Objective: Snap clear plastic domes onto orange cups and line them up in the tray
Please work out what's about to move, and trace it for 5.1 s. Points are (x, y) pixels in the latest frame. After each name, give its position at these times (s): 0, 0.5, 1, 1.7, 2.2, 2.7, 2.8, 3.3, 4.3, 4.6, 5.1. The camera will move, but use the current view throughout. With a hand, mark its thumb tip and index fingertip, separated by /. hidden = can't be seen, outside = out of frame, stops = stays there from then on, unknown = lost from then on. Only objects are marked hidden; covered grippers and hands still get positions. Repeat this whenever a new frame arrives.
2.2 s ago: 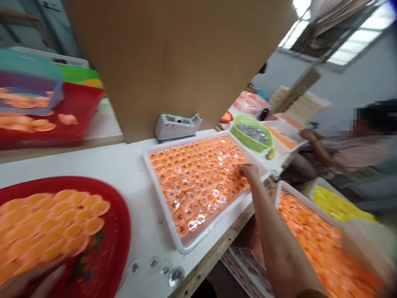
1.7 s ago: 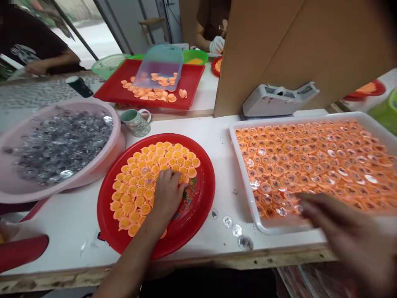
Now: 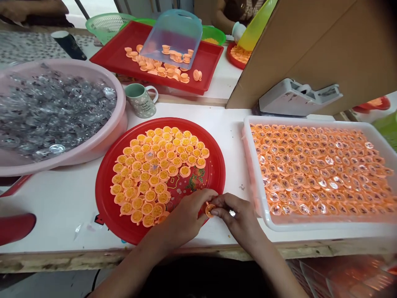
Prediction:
orange plastic cup: (210, 210) (216, 205) (216, 210) (263, 183) outside hidden hidden hidden hidden hidden hidden
orange plastic cup: (185, 171) (185, 171) (185, 171) (185, 171) (185, 171) (184, 181) (181, 184) (185, 199) (198, 204) (198, 196) (203, 200)
clear plastic dome: (211, 208) (216, 202) (216, 206) (263, 181) outside hidden hidden hidden hidden hidden hidden
clear plastic dome: (235, 214) (235, 214) (235, 214) (235, 214) (235, 214) (235, 214) (235, 214) (220, 214) (200, 201) (199, 193) (204, 198)
left hand: (212, 212)/(221, 199) (221, 216)/(221, 202) (222, 218)/(222, 206) unknown
right hand: (213, 208)/(212, 209) (225, 215)/(221, 215) (224, 217)/(222, 218) (279, 186)/(274, 184) outside (331, 193)/(328, 185) (282, 216)/(272, 209) (222, 221)/(215, 224) (208, 202)/(201, 206) (208, 199)/(206, 197) (214, 206)/(208, 206)

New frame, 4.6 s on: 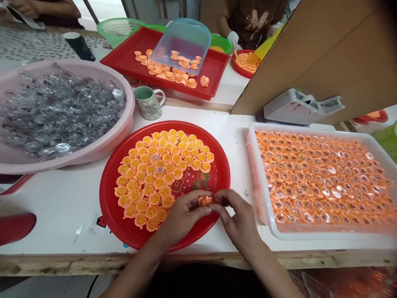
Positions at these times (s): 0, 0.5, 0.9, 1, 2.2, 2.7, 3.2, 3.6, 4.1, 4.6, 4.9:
orange plastic cup: (205, 200) (211, 205) (212, 208) (212, 209) (267, 180) hidden hidden hidden hidden hidden hidden
orange plastic cup: (205, 167) (205, 167) (205, 167) (205, 167) (205, 167) (208, 172) (211, 177) (205, 193) (208, 203) (212, 205) (212, 211)
clear plastic dome: (205, 198) (211, 203) (213, 206) (212, 206) (277, 177) hidden hidden hidden hidden hidden hidden
clear plastic dome: hidden hidden hidden hidden (235, 218) (235, 218) (235, 218) (234, 219) (234, 220) (223, 214) (213, 210)
left hand: (213, 209)/(217, 198) (215, 210)/(220, 197) (216, 212)/(221, 200) (215, 211)/(222, 202) (212, 164)/(206, 162) unknown
right hand: (215, 204)/(213, 202) (222, 211)/(217, 212) (221, 212)/(220, 215) (219, 212)/(219, 215) (288, 183)/(285, 178) unknown

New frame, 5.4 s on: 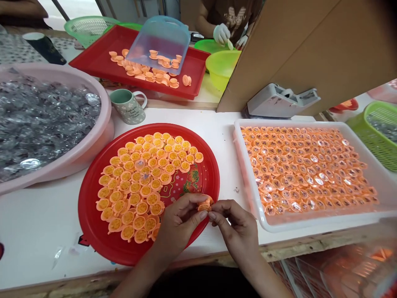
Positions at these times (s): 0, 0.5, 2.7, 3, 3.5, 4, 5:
orange plastic cup: (185, 166) (185, 166) (186, 183) (194, 200) (197, 209) (206, 213) (209, 213)
clear plastic dome: (253, 222) (253, 222) (253, 222) (242, 220) (228, 218) (210, 217) (211, 211)
left hand: (208, 212)/(209, 202) (210, 218)/(210, 209) (202, 183)/(195, 179) (203, 205)/(201, 196) (199, 217)/(200, 208) (212, 221)/(213, 214) (214, 222)/(215, 209)

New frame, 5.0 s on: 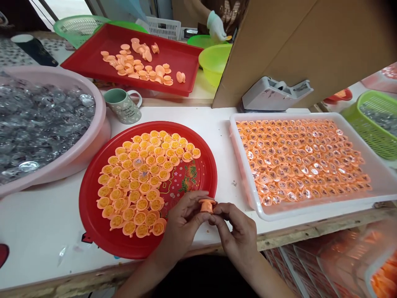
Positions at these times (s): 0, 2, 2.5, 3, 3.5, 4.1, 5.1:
orange plastic cup: (207, 205) (274, 185) hidden hidden hidden hidden hidden
orange plastic cup: (187, 156) (187, 156) (187, 156) (192, 168) (196, 186) (204, 201) (201, 196)
clear plastic dome: (207, 202) (272, 183) hidden hidden hidden hidden hidden
clear plastic dome: (242, 229) (242, 229) (242, 229) (243, 228) (226, 214) (218, 211) (213, 203)
left hand: (210, 213)/(211, 200) (182, 167)/(178, 166) (182, 162)/(180, 157) (193, 168)/(191, 167) (202, 187)/(199, 185) (209, 196)/(210, 191) (202, 190)/(205, 186)
right hand: (215, 216)/(212, 216) (280, 186)/(281, 184) (264, 195)/(263, 195) (255, 233)/(248, 231) (238, 221)/(227, 210) (224, 215)/(223, 213) (217, 199)/(217, 199)

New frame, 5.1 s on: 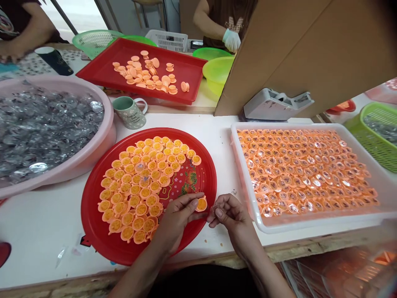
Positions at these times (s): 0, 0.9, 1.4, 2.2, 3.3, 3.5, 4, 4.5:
orange plastic cup: (201, 204) (208, 201) (209, 206) (203, 202) (271, 203) (263, 202) hidden hidden
orange plastic cup: (196, 160) (196, 160) (196, 160) (196, 160) (196, 164) (194, 172) (191, 187) (190, 201)
clear plastic dome: (212, 212) (210, 200) (209, 203) (203, 201) (270, 202) (261, 201) hidden hidden
left hand: (202, 198)/(205, 194) (210, 206)/(211, 195) (210, 214)/(210, 198) (201, 199)/(203, 194) (202, 162)/(202, 162) (200, 170)/(201, 168) (200, 189)/(198, 181) (197, 204)/(196, 195)
right hand: (216, 208)/(216, 208) (209, 204)/(213, 202) (213, 210)/(214, 215) (207, 208)/(201, 202) (278, 206)/(278, 204) (267, 202)/(266, 201) (234, 225)/(223, 222) (213, 218)/(212, 212)

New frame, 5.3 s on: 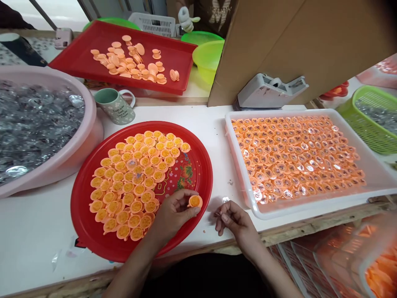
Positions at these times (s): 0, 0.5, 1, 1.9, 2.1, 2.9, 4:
clear plastic dome: (217, 214) (217, 206) (209, 209) (202, 202) (202, 203) (203, 203) hidden
left hand: (201, 206)/(200, 198) (203, 205)/(202, 196) (200, 207)/(202, 197) (203, 212)/(211, 198) (204, 214)/(210, 201) (199, 208)/(207, 202) (184, 163)/(186, 164)
right hand: (221, 213)/(222, 219) (221, 202)/(217, 204) (210, 209)/(211, 205) (204, 205)/(205, 204) (204, 206)/(207, 204) (209, 209)/(205, 201) (245, 208)/(237, 198)

